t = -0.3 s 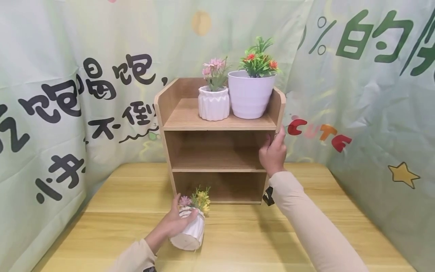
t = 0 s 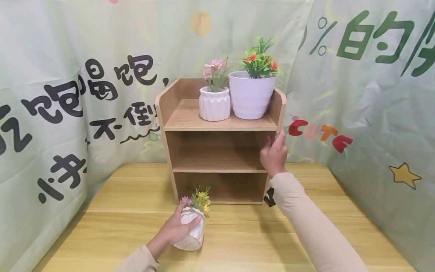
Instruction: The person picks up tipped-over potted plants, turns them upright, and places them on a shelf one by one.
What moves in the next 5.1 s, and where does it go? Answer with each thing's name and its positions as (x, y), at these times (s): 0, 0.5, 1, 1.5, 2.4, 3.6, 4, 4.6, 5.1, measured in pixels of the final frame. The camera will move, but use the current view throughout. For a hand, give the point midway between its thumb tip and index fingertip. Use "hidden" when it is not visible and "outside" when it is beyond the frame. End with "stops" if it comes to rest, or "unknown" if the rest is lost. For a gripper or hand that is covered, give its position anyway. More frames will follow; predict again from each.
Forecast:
white ribbed twine-tied pot with pink and yellow flowers: (190, 227) (190, 228) (192, 227) (197, 225) (200, 229) (195, 214) (192, 206) (186, 190) (183, 176)
left hand: (196, 210) (196, 214) (199, 214) (203, 217) (205, 229) (196, 220) (194, 212) (189, 197) (186, 180)

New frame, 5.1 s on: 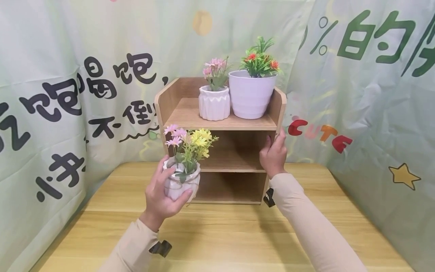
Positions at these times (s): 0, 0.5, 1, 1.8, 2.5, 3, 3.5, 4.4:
white ribbed twine-tied pot with pink and yellow flowers: (182, 175) (177, 162) (180, 149) (179, 129) (180, 113) (184, 108) (184, 105) (184, 102)
left hand: (185, 180) (179, 165) (183, 152) (183, 129) (188, 112) (195, 105) (196, 101) (194, 97)

